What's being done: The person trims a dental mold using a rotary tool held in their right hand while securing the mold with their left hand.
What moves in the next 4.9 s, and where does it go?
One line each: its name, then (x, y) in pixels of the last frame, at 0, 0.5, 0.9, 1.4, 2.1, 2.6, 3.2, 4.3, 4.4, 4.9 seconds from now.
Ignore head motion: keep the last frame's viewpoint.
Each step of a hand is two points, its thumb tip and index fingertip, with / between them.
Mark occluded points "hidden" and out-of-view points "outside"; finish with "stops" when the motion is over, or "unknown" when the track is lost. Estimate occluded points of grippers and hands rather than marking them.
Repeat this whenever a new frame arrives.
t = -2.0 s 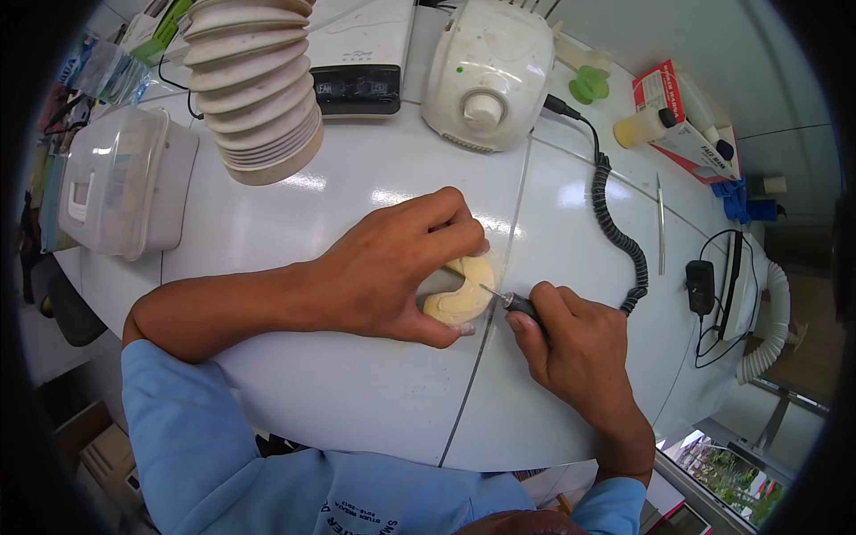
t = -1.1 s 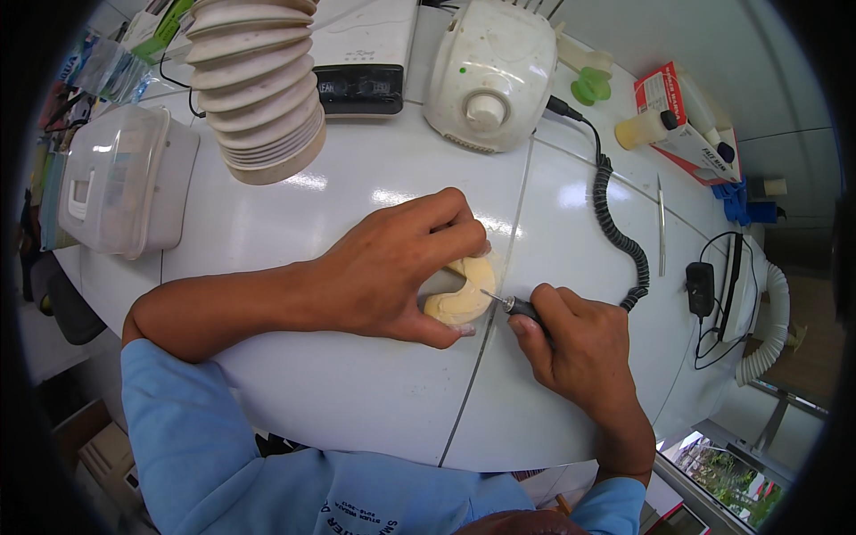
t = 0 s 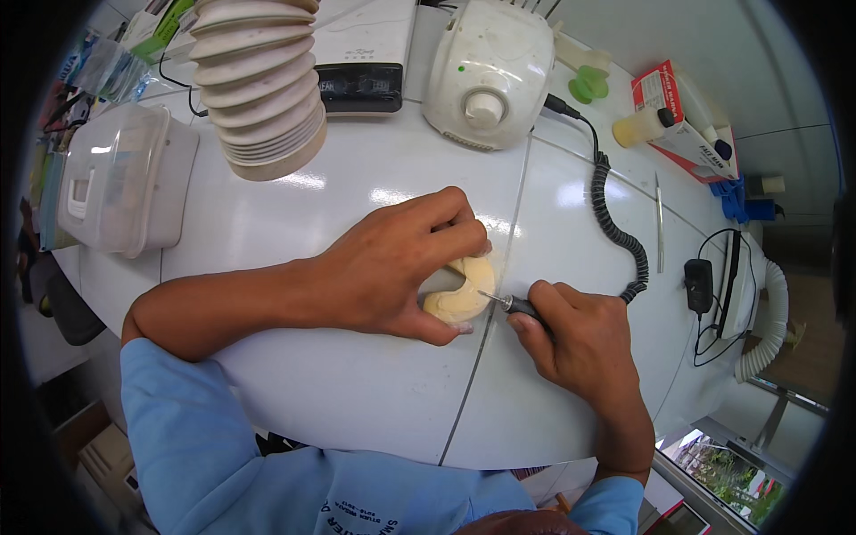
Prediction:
yellow horseshoe-shaped dental mold: (472, 293) (474, 293) (474, 292) (473, 290) (472, 243) (469, 261) (476, 284) stops
dark rotary tool handpiece: (524, 308) (525, 307) (525, 306) (528, 315) (546, 279) (537, 286) (534, 293) (524, 297) stops
left hand: (453, 326)/(481, 252) (454, 327)/(483, 252) (454, 327)/(482, 252) (453, 324)/(482, 252) (450, 278)/(502, 202) (447, 288)/(519, 217) (451, 333)/(506, 236) (457, 335)/(517, 249) stops
right hand: (508, 318)/(539, 309) (508, 322)/(539, 313) (509, 321)/(539, 312) (512, 324)/(541, 315) (538, 291)/(557, 296) (531, 298)/(546, 296) (521, 309)/(549, 304) (513, 311)/(543, 309) stops

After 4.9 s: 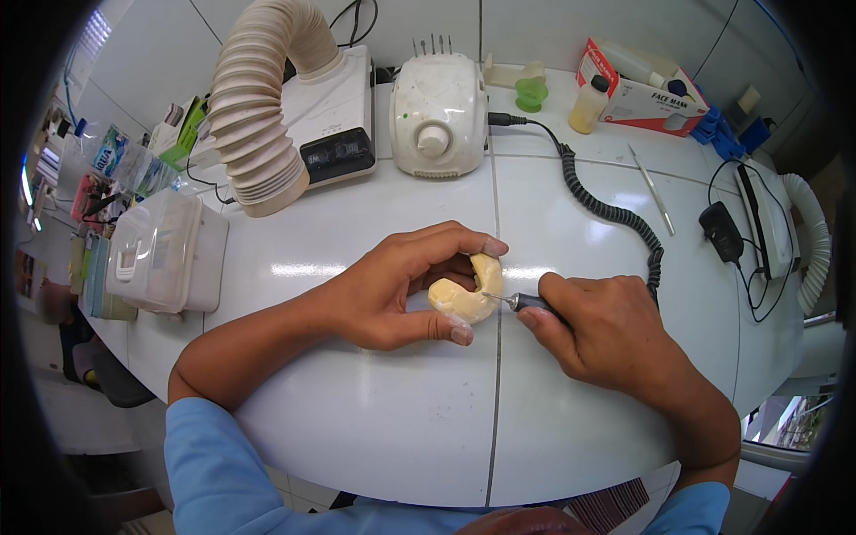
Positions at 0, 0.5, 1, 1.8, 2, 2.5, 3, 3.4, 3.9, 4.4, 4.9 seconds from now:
left hand: (465, 343)/(501, 250) (462, 345)/(501, 252) (464, 345)/(502, 252) (464, 347)/(504, 251) (464, 347)/(502, 252) (462, 343)/(500, 250) (461, 342)/(501, 250) (462, 343)/(502, 250) (463, 348)/(502, 253) (463, 361)/(507, 255) (465, 361)/(507, 254)

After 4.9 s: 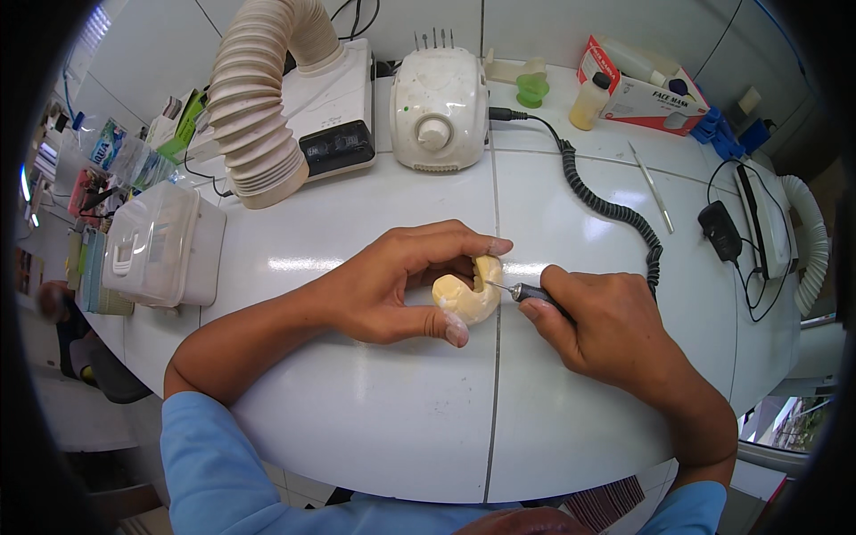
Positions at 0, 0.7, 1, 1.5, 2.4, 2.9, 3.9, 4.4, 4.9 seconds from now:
dark rotary tool handpiece: (534, 296) (531, 301) (531, 303) (532, 302) (526, 309) (525, 311) stops
left hand: (464, 356)/(507, 249) (465, 362)/(505, 250) (464, 347)/(501, 249) (465, 350)/(495, 261) (472, 360)/(489, 270) (470, 361)/(485, 273) stops
right hand: (524, 312)/(558, 309) (525, 313)/(560, 310) (524, 317)/(558, 312) (522, 318)/(558, 312) (515, 326)/(553, 317) stops

